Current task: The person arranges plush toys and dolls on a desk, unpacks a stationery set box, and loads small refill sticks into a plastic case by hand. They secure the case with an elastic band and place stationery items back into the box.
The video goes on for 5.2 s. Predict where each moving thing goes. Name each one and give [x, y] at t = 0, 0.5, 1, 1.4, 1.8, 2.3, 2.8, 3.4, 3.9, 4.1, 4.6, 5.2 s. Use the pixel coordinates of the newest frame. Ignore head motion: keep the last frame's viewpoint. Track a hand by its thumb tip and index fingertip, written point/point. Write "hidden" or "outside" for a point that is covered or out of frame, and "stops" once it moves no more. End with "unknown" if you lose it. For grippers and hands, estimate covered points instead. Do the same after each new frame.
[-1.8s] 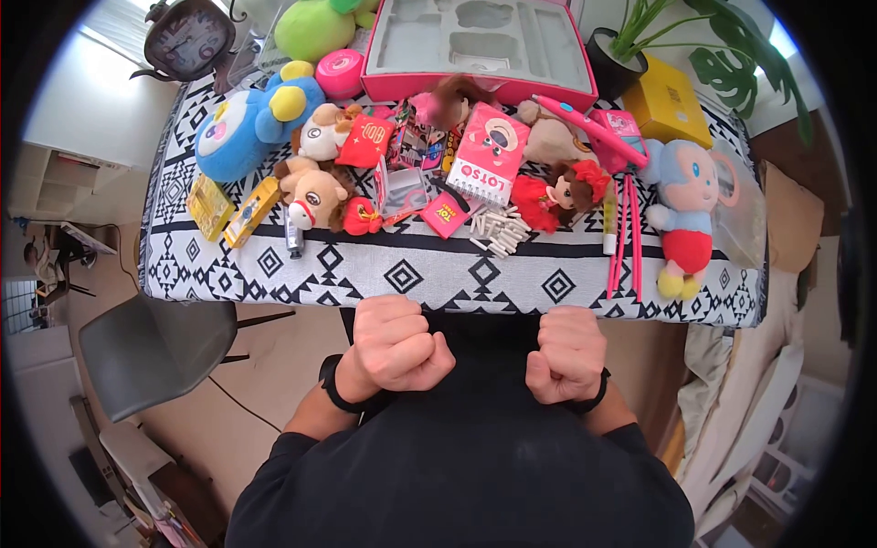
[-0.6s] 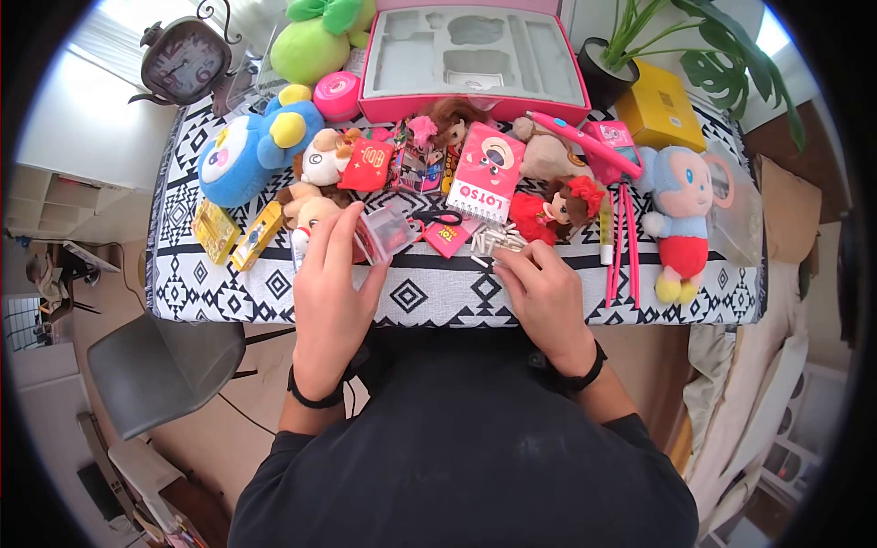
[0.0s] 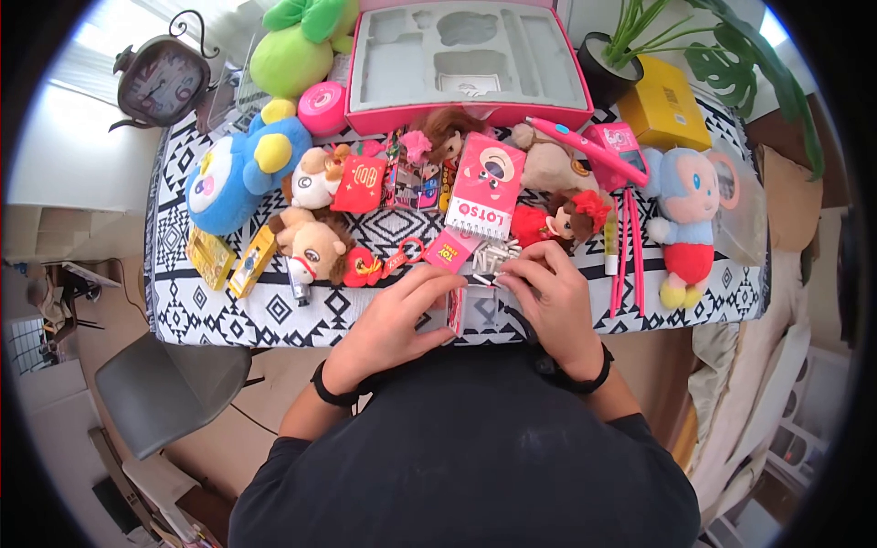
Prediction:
clear plastic case: [478, 310] [464, 311] [456, 310] [457, 311] [454, 309] [462, 309] [469, 310] [468, 309] [455, 308] [454, 308] [470, 309] [470, 309]
white refill stick: [482, 279] hidden hidden hidden hidden [465, 320] stops
white refill stick: hidden hidden hidden hidden hidden hidden hidden [494, 282] [482, 296] [478, 302] [467, 315] [467, 315]
right hand: [504, 278]/[509, 266] [473, 313]/[476, 298] [464, 317]/[468, 301] [478, 315]/[478, 302] [475, 321]/[479, 314] [479, 305]/[483, 297] [514, 272]/[518, 265] [509, 280]/[513, 275] [475, 315]/[475, 308] [481, 321]/[475, 308] [507, 272]/[506, 252] [513, 259]/[515, 249]

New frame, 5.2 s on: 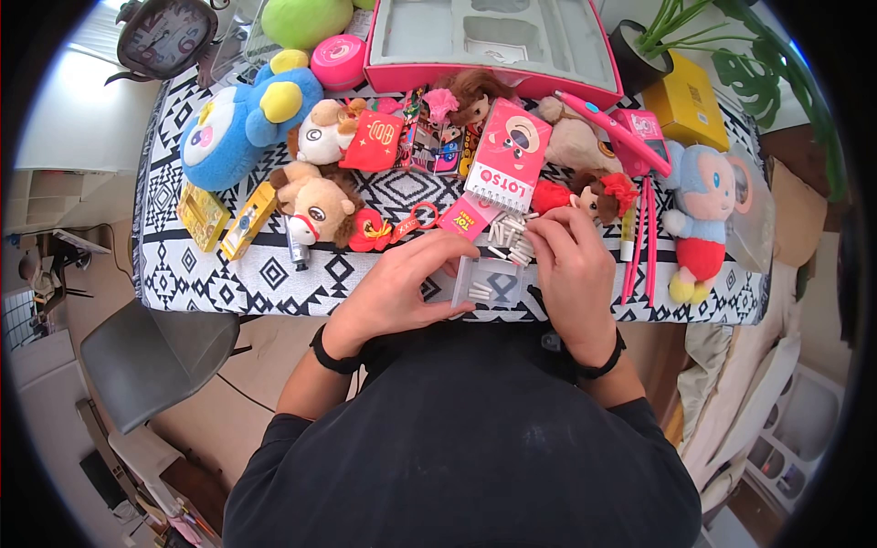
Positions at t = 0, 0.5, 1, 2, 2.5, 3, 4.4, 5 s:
clear plastic case: [486, 284] [471, 284] [472, 282] [470, 281] [481, 283] [477, 283] [487, 283] [468, 282]
white refill stick: [521, 226] [478, 267] hidden hidden [481, 286] [481, 286] [481, 286] hidden
right hand: [533, 235]/[538, 224] [486, 278]/[488, 261] [494, 283]/[493, 269] [486, 294]/[492, 285] [505, 278]/[510, 265] [495, 293]/[498, 285] [514, 246]/[525, 236] [482, 291]/[483, 276]

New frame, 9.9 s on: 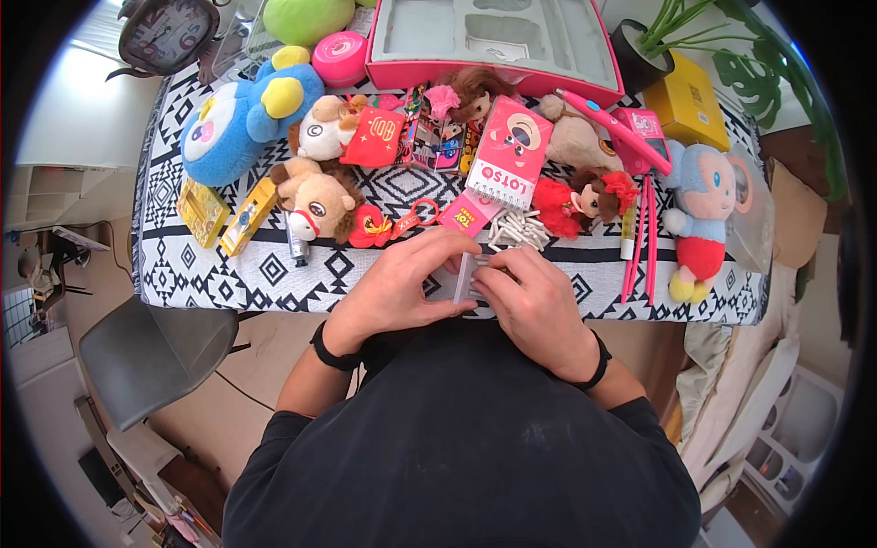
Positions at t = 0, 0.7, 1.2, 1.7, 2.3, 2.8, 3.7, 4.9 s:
clear plastic case: [469, 278] [468, 278] hidden hidden [482, 280] [488, 280] [488, 280] hidden
right hand: [484, 289]/[485, 275] [482, 290]/[485, 276] [483, 289]/[486, 276] [493, 288]/[485, 272] [498, 272]/[497, 255] [517, 246]/[522, 232] stops

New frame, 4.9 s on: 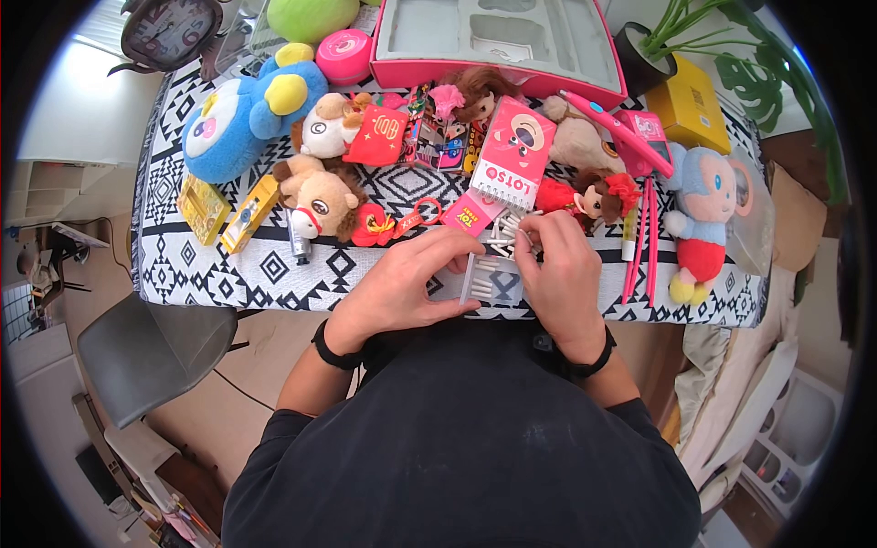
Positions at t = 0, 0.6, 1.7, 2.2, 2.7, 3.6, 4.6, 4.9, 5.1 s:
right hand: [520, 240]/[526, 230] [506, 285]/[512, 280] [488, 283]/[494, 272] [507, 279]/[506, 267] [510, 286]/[504, 277] [497, 290]/[500, 284] [525, 249]/[529, 234] stops

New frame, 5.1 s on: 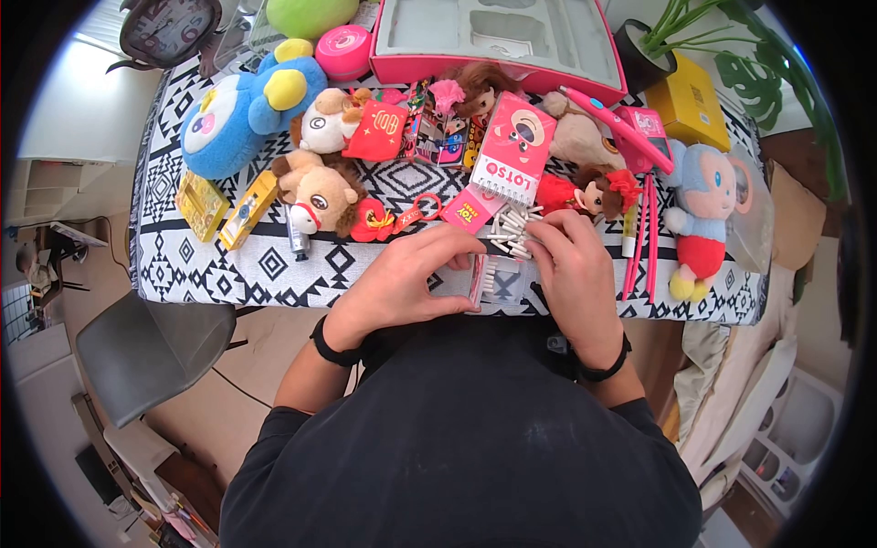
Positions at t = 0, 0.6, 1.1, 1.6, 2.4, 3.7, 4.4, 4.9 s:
right hand: [532, 247]/[535, 227] [532, 243]/[534, 233] [532, 239]/[538, 232] [535, 246]/[539, 236] [492, 307]/[493, 294] [507, 279]/[515, 276] [504, 272]/[510, 270] [523, 246]/[529, 229]

